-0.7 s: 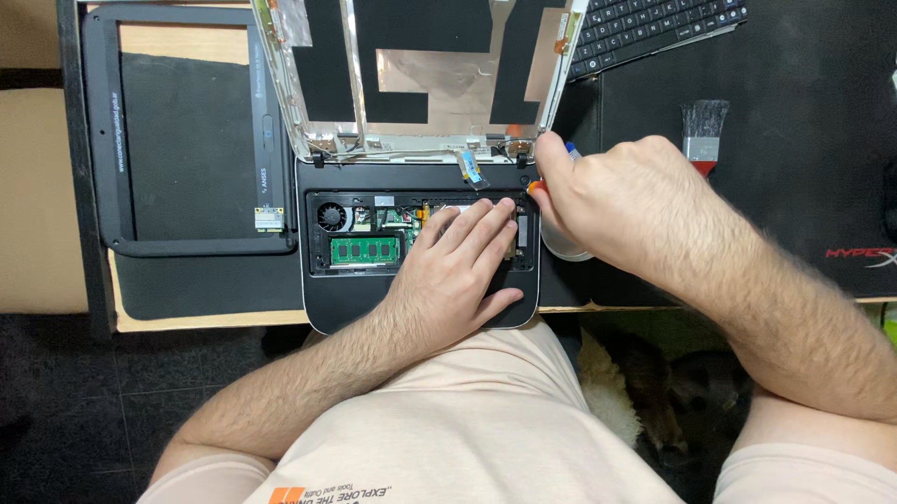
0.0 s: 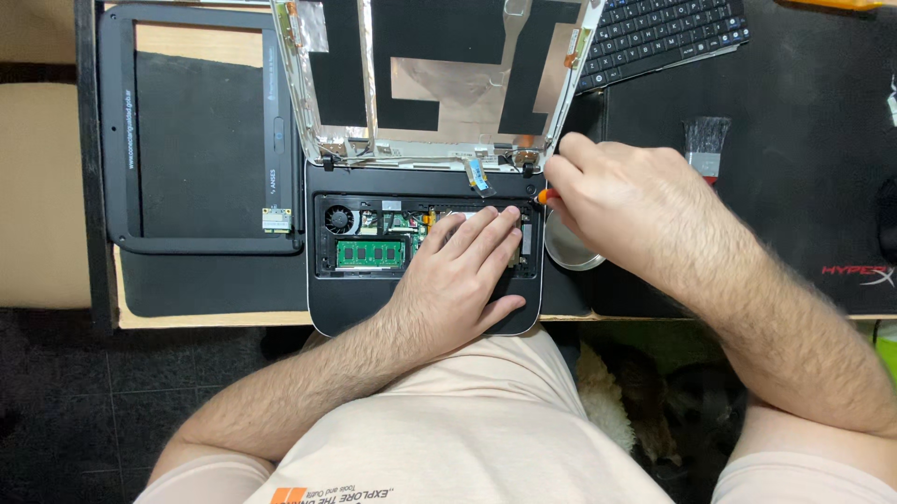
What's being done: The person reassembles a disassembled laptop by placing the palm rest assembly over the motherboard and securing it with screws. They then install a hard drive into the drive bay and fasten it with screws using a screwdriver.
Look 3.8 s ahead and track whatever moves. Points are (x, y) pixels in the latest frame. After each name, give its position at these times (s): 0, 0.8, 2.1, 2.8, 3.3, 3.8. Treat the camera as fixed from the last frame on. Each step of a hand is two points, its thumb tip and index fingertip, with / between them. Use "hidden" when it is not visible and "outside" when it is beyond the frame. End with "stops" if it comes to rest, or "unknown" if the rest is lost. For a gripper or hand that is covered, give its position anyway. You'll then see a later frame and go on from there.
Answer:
orange and red screwdriver: (547, 196) (537, 203) (574, 210) (638, 286) (672, 269) (655, 258)
left hand: (521, 301)/(517, 233) (522, 302)/(517, 233) (524, 304)/(524, 242) (469, 302)/(462, 263) (448, 287)/(454, 271) (432, 249)/(444, 250)
right hand: (555, 192)/(579, 188) (544, 199)/(565, 202) (570, 218)/(575, 200) (647, 290)/(646, 278) (682, 271)/(678, 267) (644, 242)/(663, 254)

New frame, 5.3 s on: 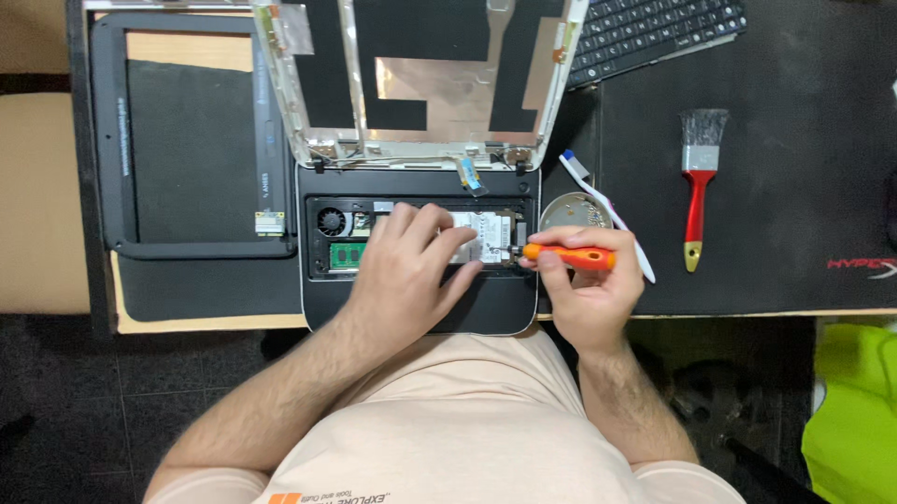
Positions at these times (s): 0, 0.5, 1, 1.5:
right hand: (541, 247)/(571, 243) (534, 250)/(563, 243) (548, 254)/(580, 250) (569, 244)/(593, 239)

